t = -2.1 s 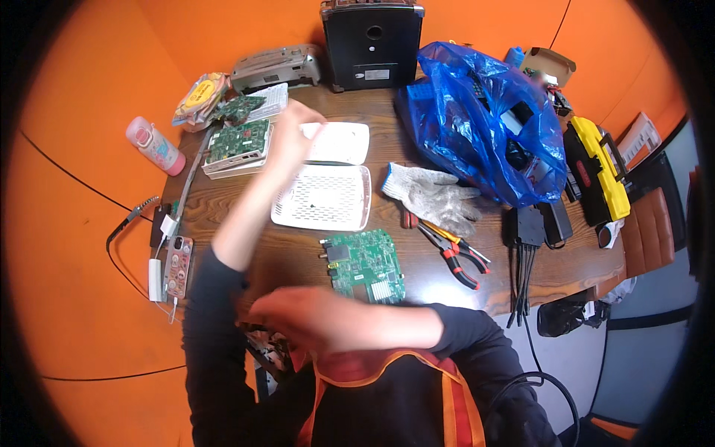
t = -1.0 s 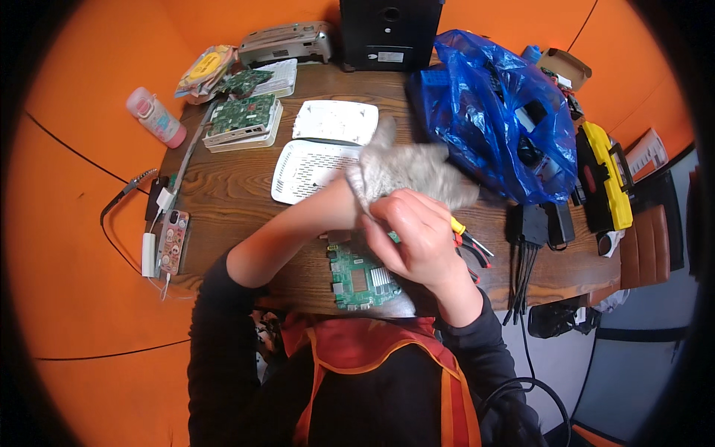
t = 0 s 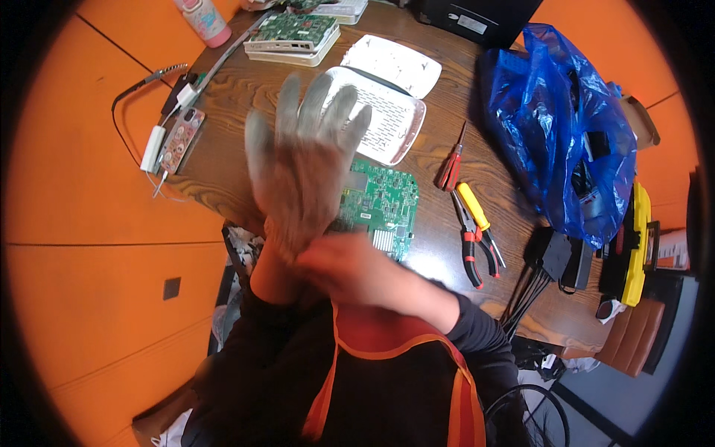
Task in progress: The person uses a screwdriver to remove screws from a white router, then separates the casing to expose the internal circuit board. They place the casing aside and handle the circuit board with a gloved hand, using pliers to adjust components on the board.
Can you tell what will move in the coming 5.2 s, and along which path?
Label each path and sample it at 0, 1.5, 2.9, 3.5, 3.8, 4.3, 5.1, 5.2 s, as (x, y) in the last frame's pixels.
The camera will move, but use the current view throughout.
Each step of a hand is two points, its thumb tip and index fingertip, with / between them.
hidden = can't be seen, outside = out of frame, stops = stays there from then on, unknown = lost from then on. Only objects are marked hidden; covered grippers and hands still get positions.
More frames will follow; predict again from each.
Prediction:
green circuit board with silver heatsink: (373, 212) (374, 218) (401, 140) (401, 143) (399, 142) (395, 135) (420, 226) (420, 231)
red and black long-nose pliers: (470, 232) (479, 238) (458, 221) (456, 218) (452, 224) (452, 218) (439, 249) (449, 260)
left hand: (274, 120)/(310, 85) (345, 207)/(353, 196) (396, 143)/(415, 134) (395, 144)/(408, 132) (395, 143)/(411, 133) (384, 141)/(400, 126) (406, 224)/(437, 211) (404, 228)/(436, 226)
right hand: (311, 273)/(311, 264) (448, 262)/(472, 252) (451, 251)/(464, 248) (448, 257)/(471, 240) (434, 255)/(463, 242) (439, 257)/(478, 242) (422, 282)/(425, 267) (448, 291)/(434, 271)

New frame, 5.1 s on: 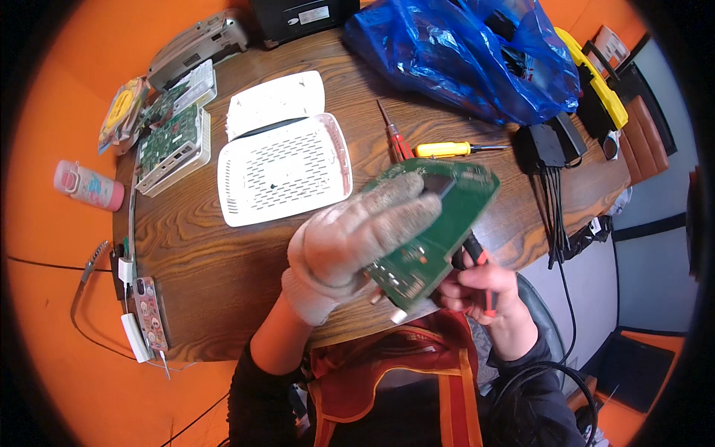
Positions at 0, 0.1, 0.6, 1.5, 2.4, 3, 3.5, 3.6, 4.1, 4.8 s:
green circuit board with silver heatsink: (425, 237) (427, 240) (328, 159) (379, 193) (384, 201) (391, 195) (403, 210) (404, 210) (389, 192) (371, 187)
red and black long-nose pliers: (474, 253) (491, 255) (509, 223) (530, 209) (462, 203) (471, 222) (470, 236) (468, 240) (487, 250) (498, 229)
left hand: (405, 242)/(426, 207) (406, 248)/(436, 221) (336, 228)/(335, 191) (377, 207)/(368, 193) (393, 216)/(387, 198) (393, 237)/(388, 188) (393, 229)/(401, 169) (394, 227)/(402, 171) (376, 227)/(376, 201) (366, 196)/(363, 191)
right hand: (464, 280)/(453, 262) (494, 266)/(465, 260) (553, 255)/(510, 256) (511, 260)/(507, 199) (458, 234)/(476, 199) (454, 282)/(455, 246) (504, 295)/(458, 273) (506, 295)/(458, 275) (533, 293)/(489, 289) (517, 272)/(467, 240)

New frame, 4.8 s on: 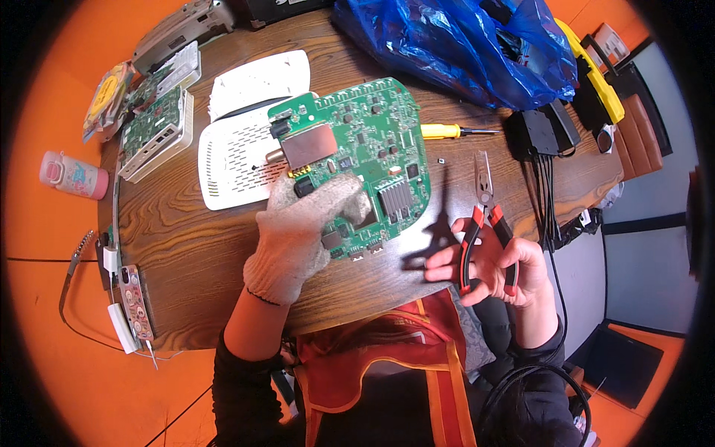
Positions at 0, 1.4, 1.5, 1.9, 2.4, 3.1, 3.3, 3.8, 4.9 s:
green circuit board with silver heatsink: (355, 168) (379, 191) (378, 191) (371, 192) (368, 190) (382, 226) (380, 234) (378, 216) (354, 180)
red and black long-nose pliers: (487, 215) (490, 181) (491, 180) (488, 185) (507, 196) (506, 197) (503, 206) (492, 223) (485, 204)
left hand: (350, 176)/(346, 172) (366, 217)/(358, 189) (368, 221)/(358, 184) (357, 201)/(342, 186) (350, 208)/(343, 188) (352, 223)/(357, 201) (340, 215)/(356, 220) (361, 227)/(351, 188) (340, 182)/(335, 171)
right hand: (506, 260)/(455, 225) (497, 215)/(505, 164) (496, 211)/(502, 161) (495, 214)/(492, 172) (504, 235)/(493, 186) (519, 184)/(513, 166) (515, 193)/(511, 179) (497, 245)/(493, 226) (487, 242)/(466, 218)

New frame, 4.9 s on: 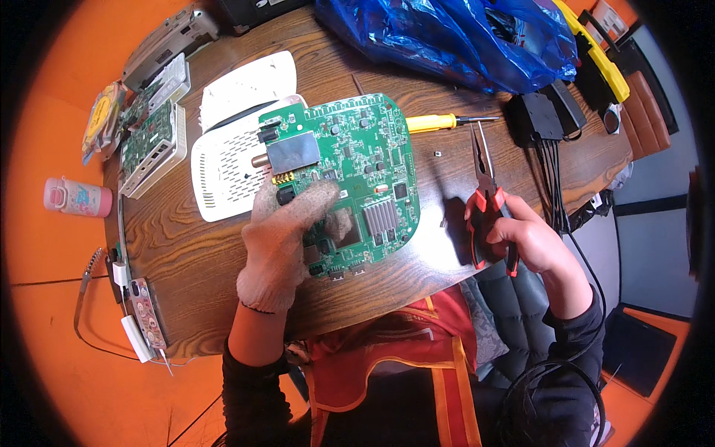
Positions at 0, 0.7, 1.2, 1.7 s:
green circuit board with silver heatsink: (344, 182) (352, 192) (351, 197) (366, 183)
red and black long-nose pliers: (487, 197) (478, 166) (481, 172) (463, 230)
left hand: (328, 186)/(325, 175) (333, 193)/(330, 172) (329, 200)/(325, 179) (353, 225)/(345, 182)
right hand: (490, 237)/(467, 213) (487, 189)/(486, 146) (493, 187)/(491, 156) (466, 271)/(464, 254)

